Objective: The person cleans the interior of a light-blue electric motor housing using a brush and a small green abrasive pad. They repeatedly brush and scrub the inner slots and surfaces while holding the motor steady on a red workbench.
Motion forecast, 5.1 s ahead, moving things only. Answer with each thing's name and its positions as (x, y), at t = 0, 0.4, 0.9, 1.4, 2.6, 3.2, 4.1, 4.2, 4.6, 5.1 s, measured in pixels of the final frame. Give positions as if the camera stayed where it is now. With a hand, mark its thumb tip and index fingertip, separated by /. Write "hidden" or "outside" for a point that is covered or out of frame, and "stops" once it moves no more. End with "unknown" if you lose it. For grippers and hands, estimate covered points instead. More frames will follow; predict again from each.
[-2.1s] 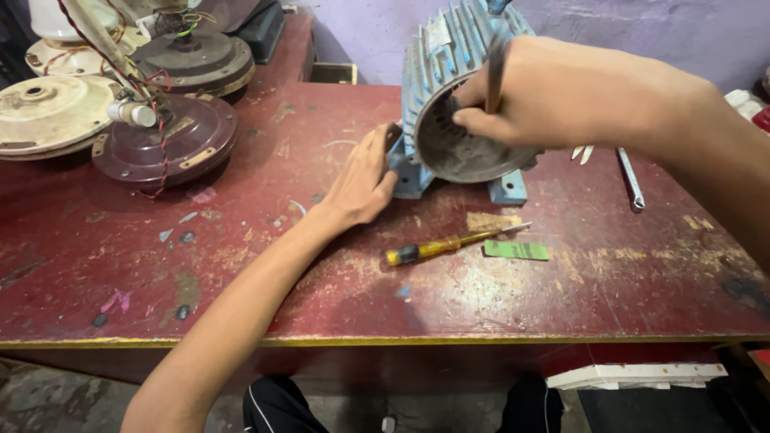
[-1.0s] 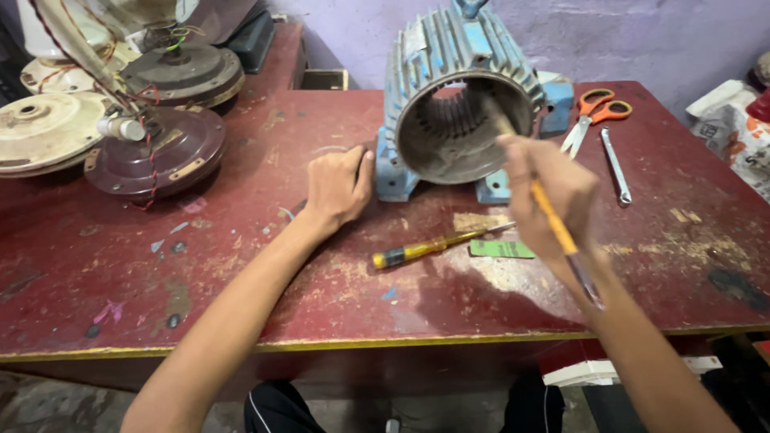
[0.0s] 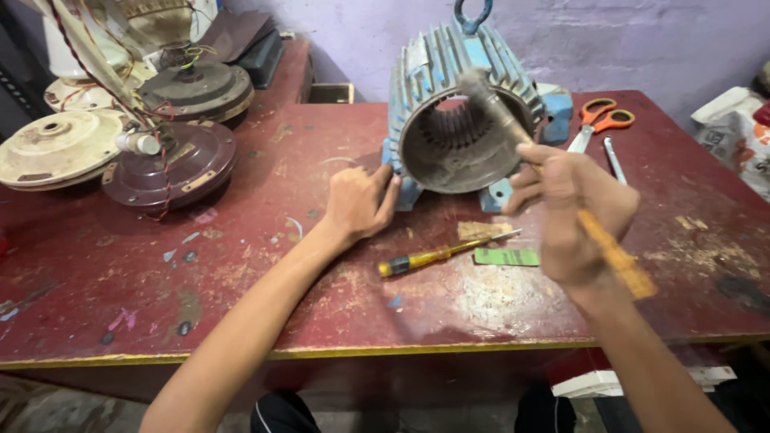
long yellow-handled paintbrush: (559, 190) (536, 213) (520, 218) (494, 242) (528, 284) (571, 262) (589, 260) (576, 263) (598, 268) (584, 278)
right hand: (551, 158)/(517, 153) (516, 171)/(494, 162) (502, 187)/(475, 186) (460, 209)/(461, 215) (490, 232)/(495, 240) (556, 225)/(554, 210) (563, 207)/(553, 195) (549, 213)/(537, 205) (594, 220)/(581, 203) (571, 230)/(559, 213)

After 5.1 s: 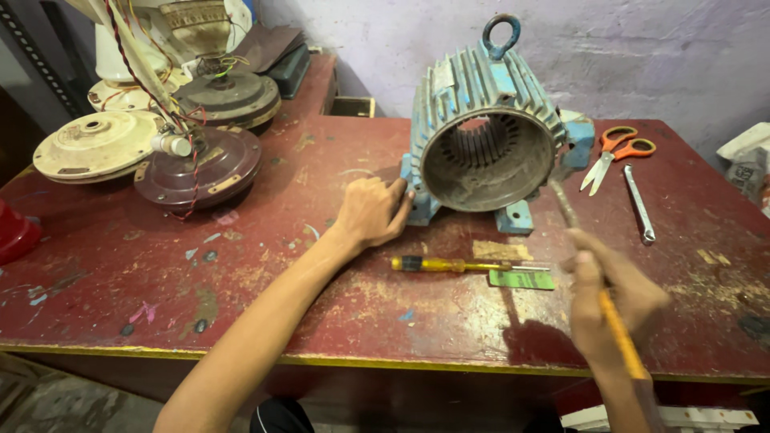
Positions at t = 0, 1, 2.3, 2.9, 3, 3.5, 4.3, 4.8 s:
long yellow-handled paintbrush: (604, 303) (598, 310) (561, 261) stops
green-backed sandpaper strip: (521, 279) (521, 279) (519, 297) (506, 310) (503, 312) (472, 211) (461, 189) (460, 192)
left hand: (412, 194)/(397, 197) (412, 194)/(398, 195) (411, 200)/(398, 199) (417, 201)/(403, 202) (417, 200)/(405, 203) (445, 192)/(475, 218) (455, 214)/(454, 213) (454, 216)/(449, 209)
right hand: (592, 253)/(580, 236) (574, 261)/(558, 243) (497, 299)/(497, 277) (487, 306)/(482, 295) (487, 301)/(479, 295) (484, 174)/(479, 166) (451, 197)/(442, 180) (459, 199)/(446, 193)

